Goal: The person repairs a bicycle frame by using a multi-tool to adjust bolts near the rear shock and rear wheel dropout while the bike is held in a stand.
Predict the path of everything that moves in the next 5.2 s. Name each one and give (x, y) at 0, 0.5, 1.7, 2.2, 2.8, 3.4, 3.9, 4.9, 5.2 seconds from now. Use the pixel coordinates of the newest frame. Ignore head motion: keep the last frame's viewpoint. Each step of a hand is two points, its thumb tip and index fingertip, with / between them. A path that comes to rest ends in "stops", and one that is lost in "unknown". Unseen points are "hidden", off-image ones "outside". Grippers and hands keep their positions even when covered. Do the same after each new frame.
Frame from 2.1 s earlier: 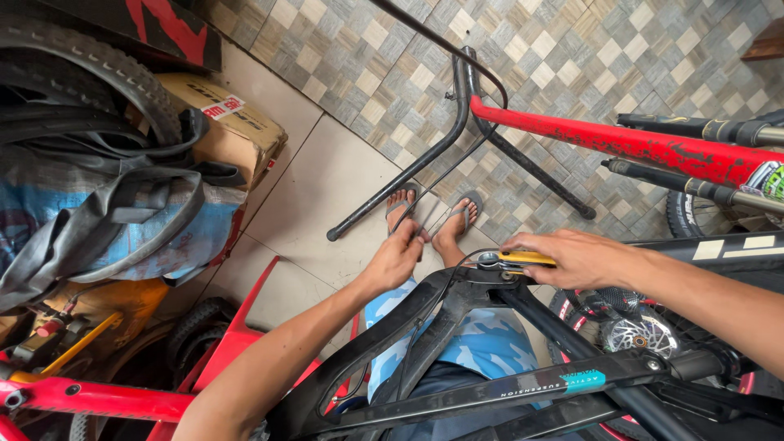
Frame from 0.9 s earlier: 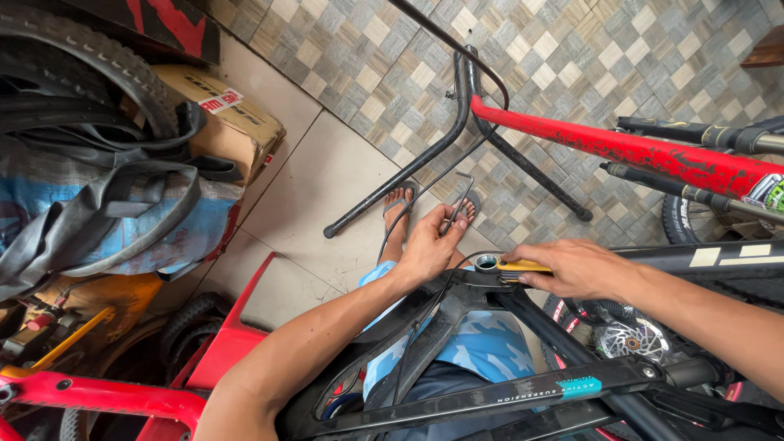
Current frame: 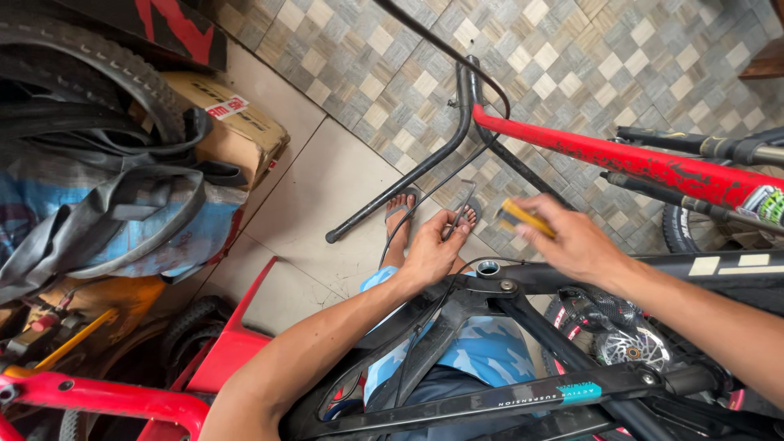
yellow folding multi-tool: (524, 219) (526, 226) (516, 208) (523, 230) (517, 218) (518, 225) (515, 220) (512, 224) (508, 220)
L-shaped hex key: (464, 205) (468, 201) (495, 232) (494, 228) (497, 218) (496, 225) (495, 227) (491, 226) (485, 220)
left hand: (467, 227)/(466, 227) (468, 223)/(471, 223) (504, 238)/(500, 233) (496, 246)/(496, 245) (506, 250)/(504, 247) (504, 259)/(496, 257) (515, 266)/(495, 262) (511, 268)/(498, 266) (497, 262)/(501, 262)
right hand: (515, 241)/(507, 211) (522, 236)/(517, 210) (486, 212)/(493, 198) (493, 220)/(499, 208) (485, 217)/(501, 216) (492, 219)/(498, 217) (488, 223)/(499, 225) (484, 228)/(492, 225) (480, 225)/(492, 224)

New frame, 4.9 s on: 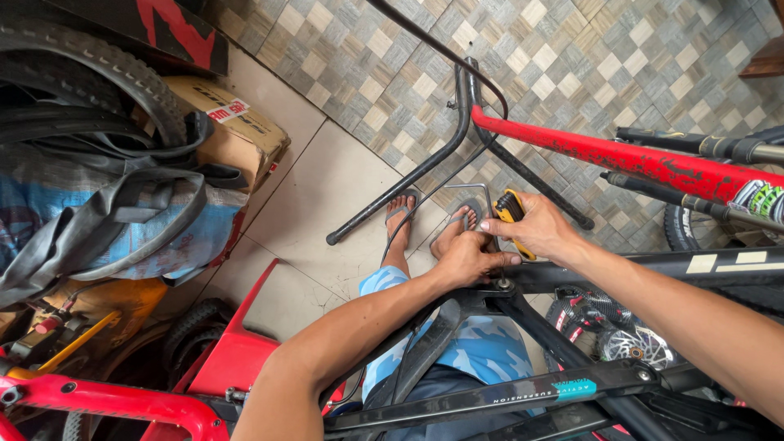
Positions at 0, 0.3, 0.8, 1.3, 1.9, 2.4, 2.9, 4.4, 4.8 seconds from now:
yellow folding multi-tool: (512, 218) (507, 214) (496, 199) (507, 204) (507, 207) (501, 206) (512, 211) (624, 111) (616, 202)
L-shaped hex key: (491, 220) (485, 215) (475, 200) (485, 205) (485, 201) (478, 205) (491, 209) (577, 144) (585, 209)
small metal pivot bolt: (503, 284) (497, 280) (489, 272) (493, 273) (488, 272) (490, 276) (488, 277) (484, 258) (479, 251)
left hand: (514, 262)/(501, 261) (499, 256)/(504, 256) (491, 255)/(492, 247) (495, 253)/(493, 251) (489, 253)/(493, 250) (498, 260)/(477, 260) (487, 282)/(491, 271) (480, 272)/(481, 265) (475, 261)/(477, 252)
right hand: (484, 224)/(492, 220) (480, 220)/(492, 218) (473, 211)/(484, 207) (482, 209)/(485, 207) (481, 211)/(485, 207) (476, 220)/(485, 215) (485, 219)/(489, 217) (566, 126)/(604, 128) (569, 203)/(598, 216)

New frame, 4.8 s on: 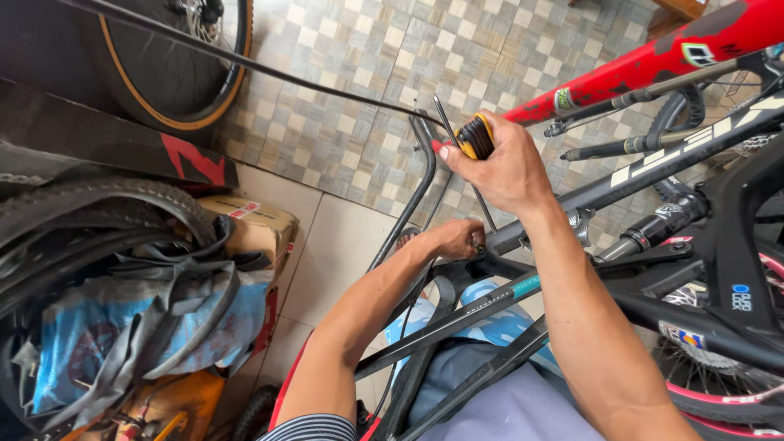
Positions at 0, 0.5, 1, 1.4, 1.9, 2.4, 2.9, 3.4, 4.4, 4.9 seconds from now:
yellow folding multi-tool: (475, 137) (490, 152) (500, 149) (501, 152) (500, 152) (496, 154) (500, 153) (510, 164) outside outside
L-shaped hex key: (458, 152) (470, 159) (481, 163) (482, 163) (483, 164) (480, 164) (484, 164) (489, 173) outside outside
small metal pivot bolt: (478, 243) (465, 223) (463, 222) (461, 223) (462, 221) (463, 219) (462, 222) hidden hidden hidden
left hand: (477, 251)/(477, 244) (474, 232)/(470, 225) (463, 237)/(462, 229) (465, 237)/(462, 229) (468, 233)/(458, 230) (468, 232)/(466, 224) (465, 236)/(464, 228) (467, 212)/(464, 215) (578, 362)/(560, 373) (667, 428)/(660, 432)
right hand: (443, 153)/(472, 153) (460, 166)/(473, 154) (466, 162)/(489, 162) (467, 164)/(489, 166) (468, 169)/(484, 165) (465, 168)/(481, 164) (469, 169)/(486, 163) (476, 181)/(491, 176) outside outside

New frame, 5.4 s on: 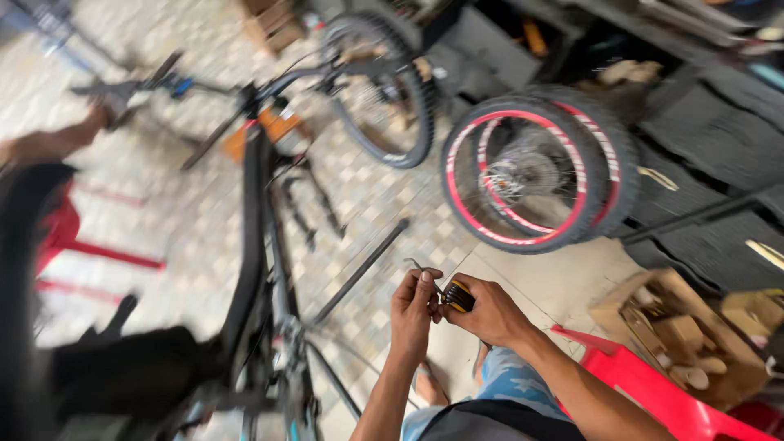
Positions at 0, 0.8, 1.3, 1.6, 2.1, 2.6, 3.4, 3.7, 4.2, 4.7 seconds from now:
yellow folding multi-tool: (458, 295) outside outside outside (757, 180) hidden hidden hidden hidden hidden
L-shaped hex key: (434, 284) outside outside (763, 57) (582, 137) (456, 198) outside (15, 439) (116, 327) (119, 326)
left hand: (425, 273)/(440, 280) outside/(781, 73) outside outside (586, 106)/(594, 123) (475, 219)/(482, 201) outside/(141, 430) (123, 396)/(111, 382) (143, 314)/(155, 307) (137, 313)/(146, 302)
right hand: (446, 311)/(449, 303) outside outside outside (747, 190)/(767, 173) (493, 194)/(475, 176) outside outside (64, 354)/(65, 350) (81, 334)/(81, 337)

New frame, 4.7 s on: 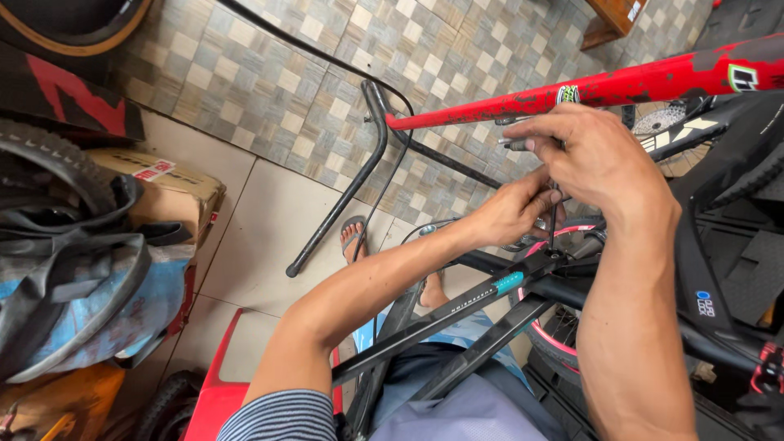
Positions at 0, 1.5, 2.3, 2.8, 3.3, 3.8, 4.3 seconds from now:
L-shaped hex key: (552, 196) (545, 193) (555, 186) (536, 189) (550, 207) (557, 219) (534, 192)
left hand: (558, 193)/(567, 187) (549, 227)/(552, 208) (560, 247)/(553, 239) (552, 237)/(565, 237) (562, 226)/(573, 231) (569, 229)/(578, 235) (559, 226)/(562, 231)
right hand: (531, 142)/(514, 128) (529, 187)/(547, 183) (534, 179)/(550, 177) (520, 128)/(535, 118) (446, 180)/(463, 183) (454, 183)/(453, 170) (576, 65)/(601, 73)

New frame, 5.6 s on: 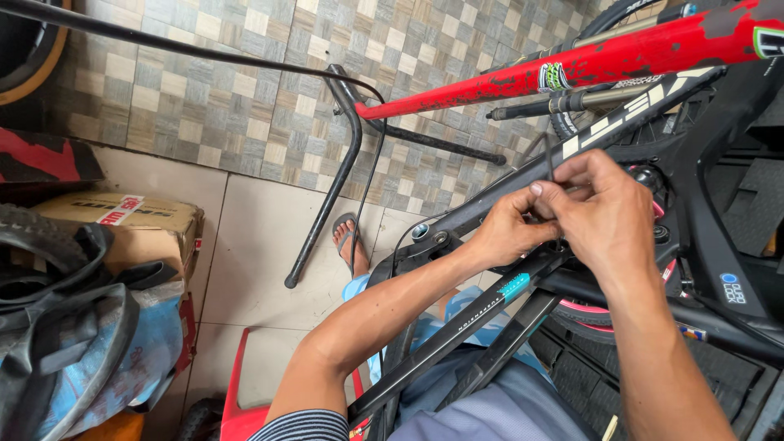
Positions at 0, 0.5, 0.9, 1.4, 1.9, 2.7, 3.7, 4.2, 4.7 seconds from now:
L-shaped hex key: (550, 172) (554, 170) (562, 169) (679, 138) (506, 316) (555, 308) (549, 300) (545, 292) (556, 289)
left hand: (564, 228)/(560, 220) (558, 235)/(565, 225) (554, 249)/(556, 238) (552, 239)/(559, 233) (551, 239)/(528, 236) (506, 203)/(499, 200) (493, 207)/(493, 204) (520, 212)/(517, 208) (523, 218)/(523, 209)
right hand: (539, 186)/(562, 176) (538, 194)/(550, 183) (553, 189)/(555, 174) (630, 168)/(633, 164) (533, 339)/(531, 322) (557, 327)/(550, 313) (554, 316)/(549, 303) (547, 310)/(543, 297) (560, 304)/(560, 290)

